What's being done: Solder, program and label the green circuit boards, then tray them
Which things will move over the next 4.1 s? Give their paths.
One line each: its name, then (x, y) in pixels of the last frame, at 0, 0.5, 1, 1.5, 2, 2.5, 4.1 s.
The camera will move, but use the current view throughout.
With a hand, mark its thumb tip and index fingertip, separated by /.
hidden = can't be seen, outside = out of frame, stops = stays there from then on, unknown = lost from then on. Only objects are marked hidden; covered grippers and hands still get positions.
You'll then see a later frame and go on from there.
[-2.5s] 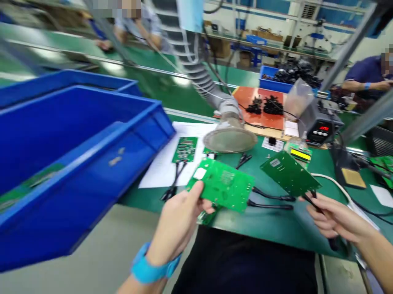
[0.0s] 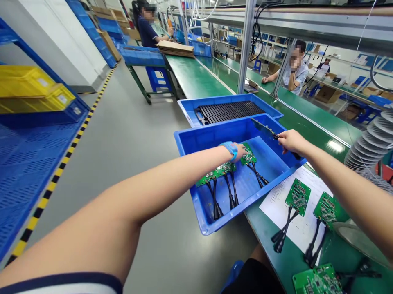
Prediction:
green circuit board with black cables: (265, 128) (258, 146) (254, 147) stops
green circuit board with black cables: (317, 282) (317, 282) (317, 282) (313, 288) outside (334, 262) (331, 247)
left hand: (247, 158)/(248, 152) (250, 172)/(250, 166) unknown
right hand: (274, 141)/(274, 144) (263, 157)/(265, 154) (317, 174)/(305, 162) (354, 287)/(342, 278) outside/(366, 292) outside outside/(385, 279)

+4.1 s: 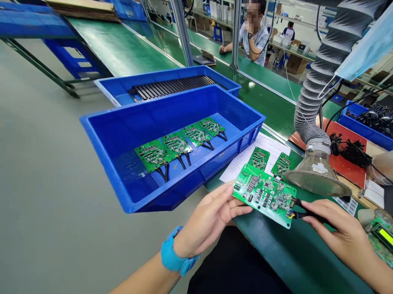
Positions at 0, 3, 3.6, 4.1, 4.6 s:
green circuit board with black cables: (264, 194) (152, 161) (153, 153) (153, 153) hidden
green circuit board with black cables: (259, 159) (259, 159) (259, 159) (257, 160) (297, 232)
green circuit board with black cables: (281, 165) (281, 165) (281, 165) (277, 179) (304, 232)
left hand: (236, 184)/(248, 179) (150, 125)/(145, 121) (244, 193)/(246, 181) (251, 180)/(249, 175) (299, 283)/(300, 276)

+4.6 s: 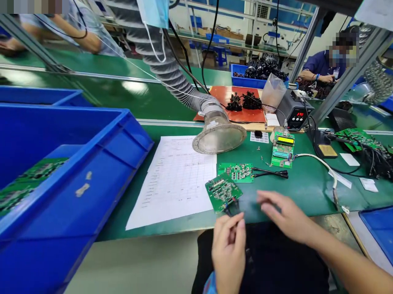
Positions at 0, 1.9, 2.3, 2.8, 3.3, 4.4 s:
green circuit board with black cables: (223, 193) (260, 198) (261, 202) (267, 195) stops
black soldering iron: hidden hidden (317, 206) (316, 224) (309, 221) (306, 218)
left hand: (240, 225)/(243, 218) (254, 209)/(252, 199) (260, 219)/(257, 205) (264, 196)/(264, 201) (265, 196)/(264, 203) (265, 196)/(263, 206)

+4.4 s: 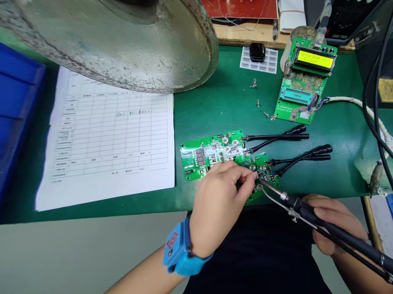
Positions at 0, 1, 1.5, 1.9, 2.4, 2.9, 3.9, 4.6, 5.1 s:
green circuit board with black cables: (213, 154) (213, 154) (213, 154) (213, 154) (213, 154) (215, 154) (218, 145) stops
black soldering iron: (319, 220) (319, 219) (337, 220) (353, 216) (346, 200) (325, 199) (277, 197) (278, 197) (295, 195)
left hand: (253, 174)/(249, 187) (254, 175)/(252, 184) (240, 172)/(240, 185) (238, 117)/(236, 132) (226, 88)/(225, 100) (212, 159)/(215, 156) (224, 147)/(220, 162) stops
right hand: (319, 226)/(318, 213) (319, 225)/(319, 211) (363, 249)/(352, 221) (360, 227)/(363, 212) (363, 217)/(363, 202) unknown

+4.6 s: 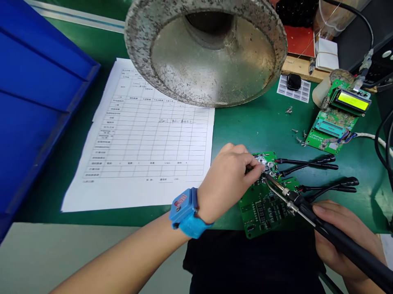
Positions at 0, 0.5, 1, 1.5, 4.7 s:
black soldering iron: (322, 226) (335, 226) (350, 245) (366, 266) hidden
left hand: (261, 166)/(257, 178) (261, 167)/(256, 179) (288, 111)/(282, 127) (262, 198)/(264, 191) (250, 238)/(257, 236)
right hand: (315, 226)/(315, 211) (331, 232)/(331, 221) unknown

